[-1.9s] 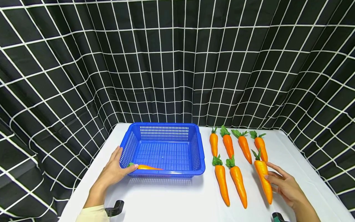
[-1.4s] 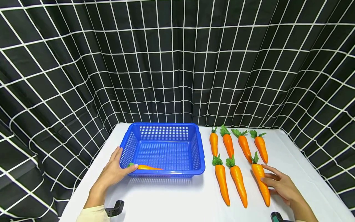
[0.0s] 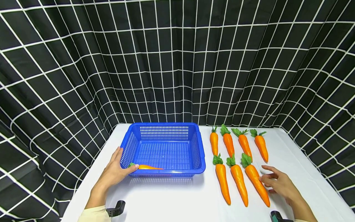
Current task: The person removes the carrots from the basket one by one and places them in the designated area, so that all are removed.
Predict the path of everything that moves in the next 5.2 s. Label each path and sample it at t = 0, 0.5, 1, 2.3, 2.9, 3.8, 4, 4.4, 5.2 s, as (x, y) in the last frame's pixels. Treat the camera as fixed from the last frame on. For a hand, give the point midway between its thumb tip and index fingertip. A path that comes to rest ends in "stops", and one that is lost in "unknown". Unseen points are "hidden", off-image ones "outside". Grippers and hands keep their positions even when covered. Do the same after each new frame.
right hand: (264, 172) (261, 173) (262, 174) (271, 156) (269, 143) (242, 123) (231, 120) (208, 114) (174, 118)

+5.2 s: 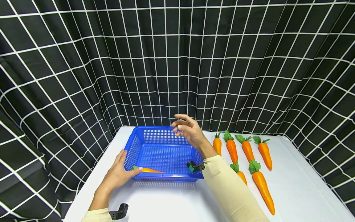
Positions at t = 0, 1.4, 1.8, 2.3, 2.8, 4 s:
large orange toy carrot with green leaves: (148, 171) (148, 171) (148, 171) (148, 171) (151, 171) (149, 157)
right hand: (180, 122) (154, 157) (156, 166) (158, 172) (159, 173) (156, 158)

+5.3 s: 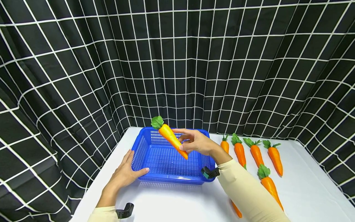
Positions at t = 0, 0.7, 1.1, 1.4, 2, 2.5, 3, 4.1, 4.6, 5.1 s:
large orange toy carrot with green leaves: (171, 138) (193, 137) (206, 137) (219, 140) (245, 145) (268, 152) (282, 161) (297, 190) (296, 196) (297, 196)
right hand: (179, 139) (202, 139) (215, 140) (227, 142) (254, 149) (277, 157) (292, 165) (306, 195) (300, 198) (305, 201)

